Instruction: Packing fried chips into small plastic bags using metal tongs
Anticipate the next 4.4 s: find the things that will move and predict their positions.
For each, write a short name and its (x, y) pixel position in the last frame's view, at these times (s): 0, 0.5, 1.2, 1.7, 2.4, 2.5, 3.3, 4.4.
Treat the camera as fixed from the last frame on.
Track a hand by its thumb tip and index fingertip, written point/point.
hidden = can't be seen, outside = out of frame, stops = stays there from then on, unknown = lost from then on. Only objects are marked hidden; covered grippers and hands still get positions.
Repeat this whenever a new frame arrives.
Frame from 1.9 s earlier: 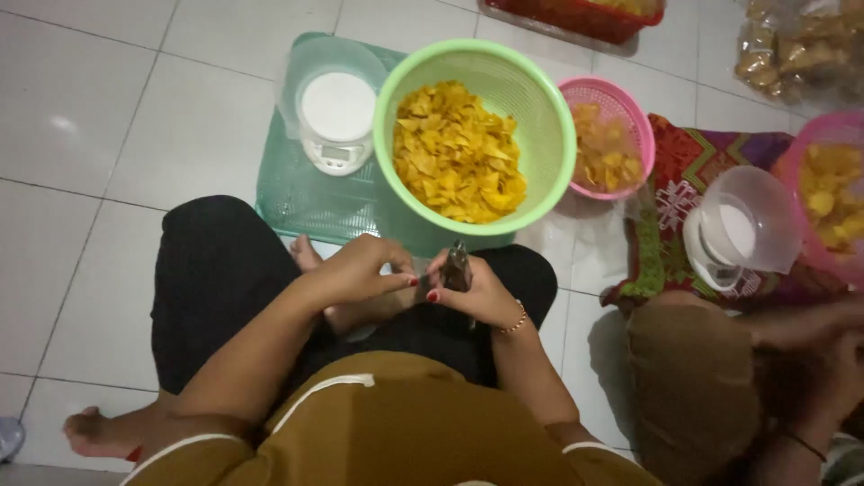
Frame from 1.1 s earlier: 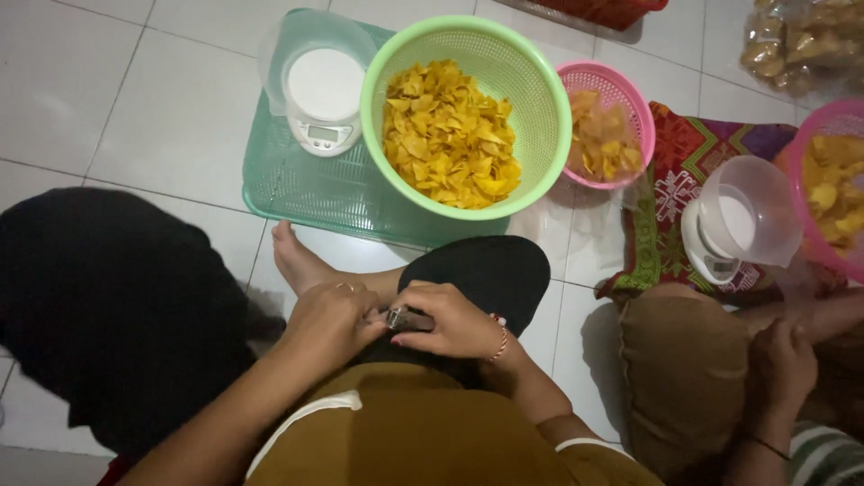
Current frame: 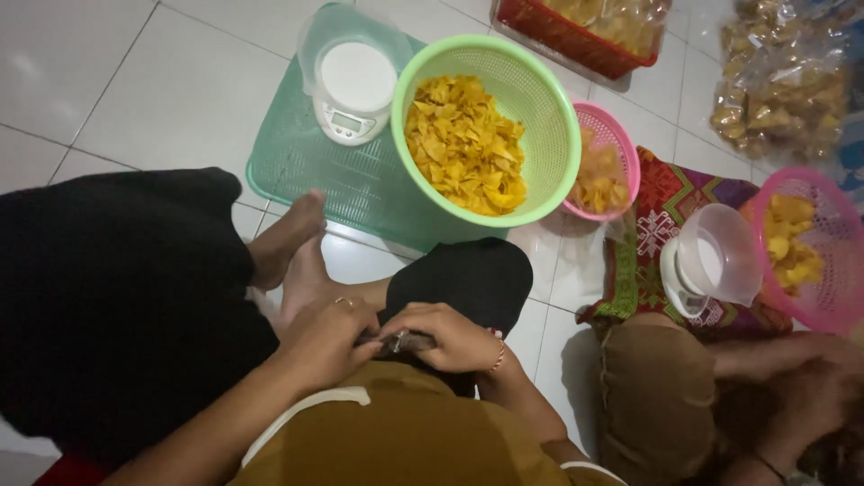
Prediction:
metal tongs: (410, 343) (414, 351) (454, 313) (406, 230) (359, 218) (350, 230) (396, 234) (381, 252)
small clear plastic bag: (378, 340) (377, 347) (390, 299) (334, 195) (271, 132) (272, 141) (294, 142) (299, 150)
left hand: (375, 350)/(367, 336) (375, 358)/(374, 340) (360, 295)/(374, 285) (320, 192)/(324, 149) (289, 160)/(329, 130) (290, 153)/(312, 124) (314, 158)/(310, 100) (342, 192)/(346, 154)
right hand: (417, 345)/(385, 337) (427, 350)/(387, 349) (432, 334)/(424, 310) (390, 236)/(379, 223) (363, 196)/(344, 177) (348, 213)/(338, 184) (391, 212)/(359, 179) (404, 237)/(345, 181)

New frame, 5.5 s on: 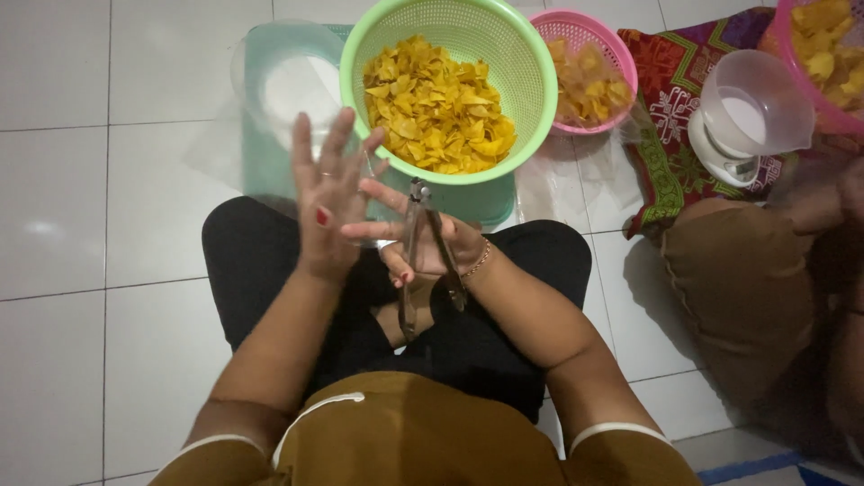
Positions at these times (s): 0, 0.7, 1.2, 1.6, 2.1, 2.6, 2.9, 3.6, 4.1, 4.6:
metal tongs: (427, 254) (418, 259) (413, 251) (415, 253) (414, 251) (410, 255) (412, 255) (412, 254) (415, 239) (471, 111)
small clear plastic bag: (277, 169) (236, 144) (253, 136) (249, 129) (239, 126) (262, 126) (262, 126) (271, 127) (243, 133) (252, 161)
left hand: (319, 202)/(299, 115) (326, 193)/(314, 136) (336, 187)/(332, 140) (327, 184)/(327, 139) (313, 178)/(306, 136) (344, 192)/(335, 143) (345, 190)/(335, 142) (332, 184)/(335, 141) (276, 172)/(292, 143) (283, 178)/(295, 161)
right hand: (452, 225)/(361, 180) (450, 232)/(358, 209) (407, 216)/(358, 200) (424, 221)/(351, 194) (429, 219)/(353, 193) (418, 221)/(354, 193) (420, 219)/(361, 182) (433, 212)/(358, 172) (436, 199)/(366, 188) (494, 68)/(489, 64)

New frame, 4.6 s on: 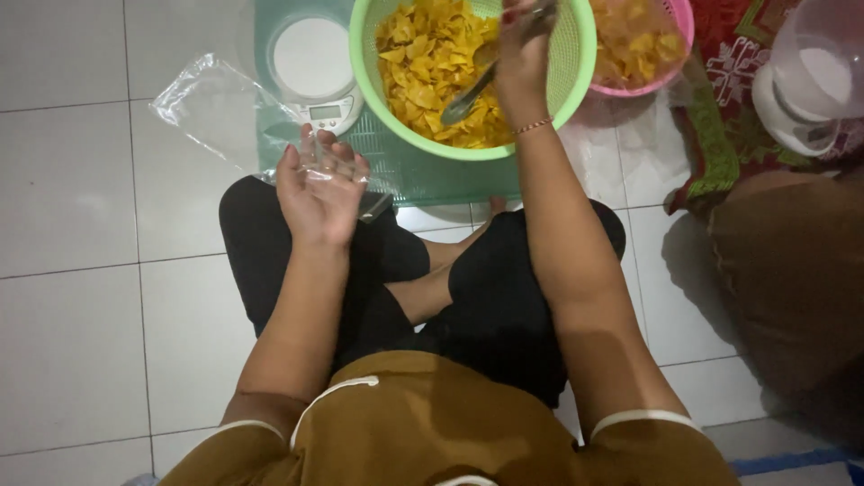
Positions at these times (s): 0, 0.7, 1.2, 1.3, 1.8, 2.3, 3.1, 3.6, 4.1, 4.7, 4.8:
metal tongs: (493, 70) (466, 95) (499, 56) (504, 53) (502, 59) (496, 64) (504, 58) (490, 67) (482, 73) (488, 70) (485, 77)
small clear plastic bag: (259, 132) (276, 126) (287, 123) (288, 118) (289, 119) (291, 117) (288, 121) (290, 122) stops
left hand: (292, 149)/(303, 131) (316, 148)/(319, 124) (319, 149)/(325, 127) (318, 150)/(324, 128) (321, 149)/(326, 126) (322, 148)/(328, 126) (321, 149)/(325, 126) (324, 150)/(326, 127) (319, 146)/(328, 125) (324, 153)/(329, 130) (324, 153)/(329, 130)
right hand: (519, 17)/(513, 13) (453, 119)/(476, 48) (477, 83)/(488, 50) (480, 75)/(496, 45) (478, 76)/(502, 41) (474, 85)/(489, 64) (483, 74)/(504, 52) (470, 90)/(491, 66) (468, 93)/(487, 75) (476, 88)/(491, 49) (472, 94)/(488, 57)

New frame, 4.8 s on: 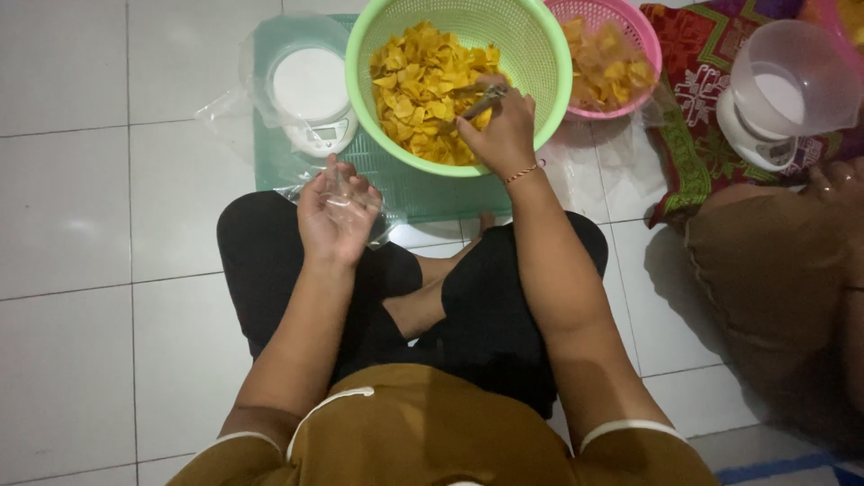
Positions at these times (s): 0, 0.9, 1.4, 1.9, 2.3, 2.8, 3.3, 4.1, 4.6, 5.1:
metal tongs: (474, 105) (487, 92) (502, 84) (497, 83) (496, 84) (494, 134) (461, 163) (446, 100) (496, 88) (470, 102)
small clear plastic bag: (293, 154) (296, 155) (298, 158) (290, 148) (290, 99) (297, 119) (301, 118) (283, 122) stops
yellow fried chip: hidden hidden hidden hidden hidden (380, 143) (336, 132) (320, 140) stops
left hand: (323, 178)/(328, 156) (324, 180)/(330, 159) (327, 181)/(332, 160) (320, 172)/(325, 150) (313, 101)/(325, 80) (313, 127)/(329, 110) (321, 128)/(334, 110) (312, 133)/(318, 117) stops
right hand: (462, 121)/(476, 88) (464, 103)/(483, 73) (478, 91)/(491, 72) (475, 96)/(487, 71) (480, 97)/(491, 77) (476, 153)/(490, 118) (434, 174)/(444, 158) (428, 115)/(450, 87) (478, 98)/(496, 86) (454, 118)/(463, 95)

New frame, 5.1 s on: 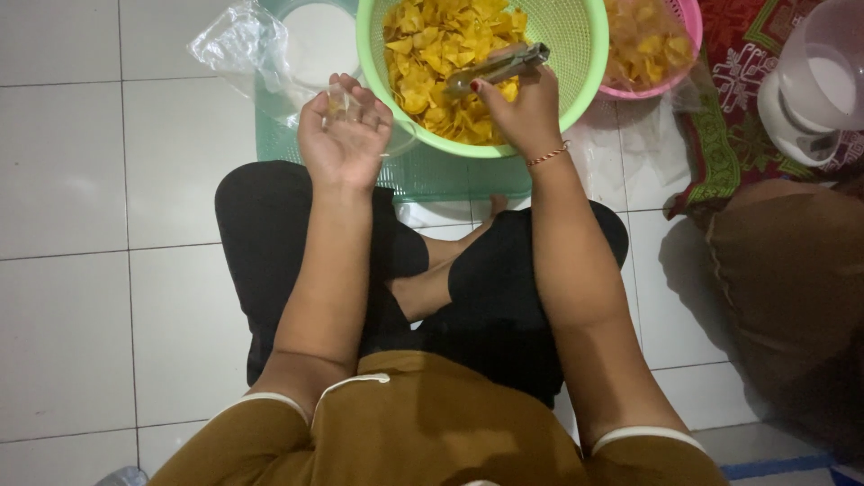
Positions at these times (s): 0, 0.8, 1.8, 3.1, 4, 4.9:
metal tongs: (497, 69) (482, 128) (509, 74) (545, 61) (515, 66) (559, 54)
small clear plastic bag: (297, 81) (302, 91) (305, 90) (323, 88) stops
yellow fried chip: hidden (346, 122) (350, 118) (361, 123) stops
left hand: (325, 99)/(334, 78) (324, 102)/(340, 81) (335, 102)/(340, 85) (351, 110)/(353, 90) (354, 112)/(356, 95) (351, 111)/(360, 93)
right hand: (478, 86)/(490, 60) (444, 153)/(465, 117) (485, 90)/(515, 55) (521, 66)/(598, 35) (500, 67)/(534, 55) (540, 59)/(564, 43)

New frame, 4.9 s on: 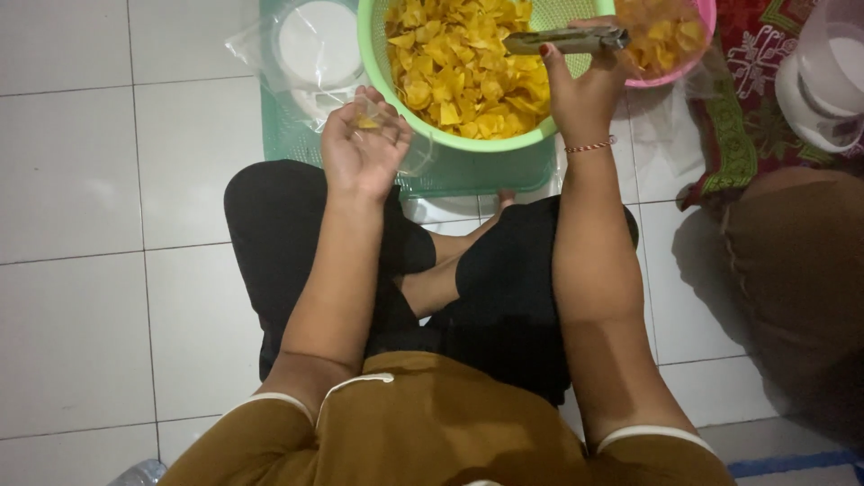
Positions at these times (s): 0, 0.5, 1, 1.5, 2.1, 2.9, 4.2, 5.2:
metal tongs: (567, 40) (510, 63) (496, 76) (513, 68) (543, 55) (509, 108) (502, 116) (547, 54)
small clear plastic bag: (327, 89) (325, 93) (328, 86) (330, 90) (330, 91) (304, 88) (298, 100) (313, 101)
yellow fried chip: (366, 123) (366, 124) (368, 122) (367, 122) (365, 125) (338, 116) hidden hidden
yellow fried chip: hidden hidden hidden hidden hidden (397, 119) (343, 125) (355, 133)
left hand: (354, 108)/(362, 88) (354, 109)/(363, 91) (356, 108)/(363, 86) (354, 107)/(362, 89) (353, 112)/(363, 94) (320, 100)/(328, 86) (326, 103)/(331, 86) (340, 112)/(348, 95)
right hand: (546, 47)/(572, 29) (494, 79)/(511, 38) (475, 83)/(510, 73) (500, 76)/(515, 72) (533, 52)/(555, 49) (488, 120)/(518, 93) (479, 140)/(500, 91) (532, 57)/(557, 56)

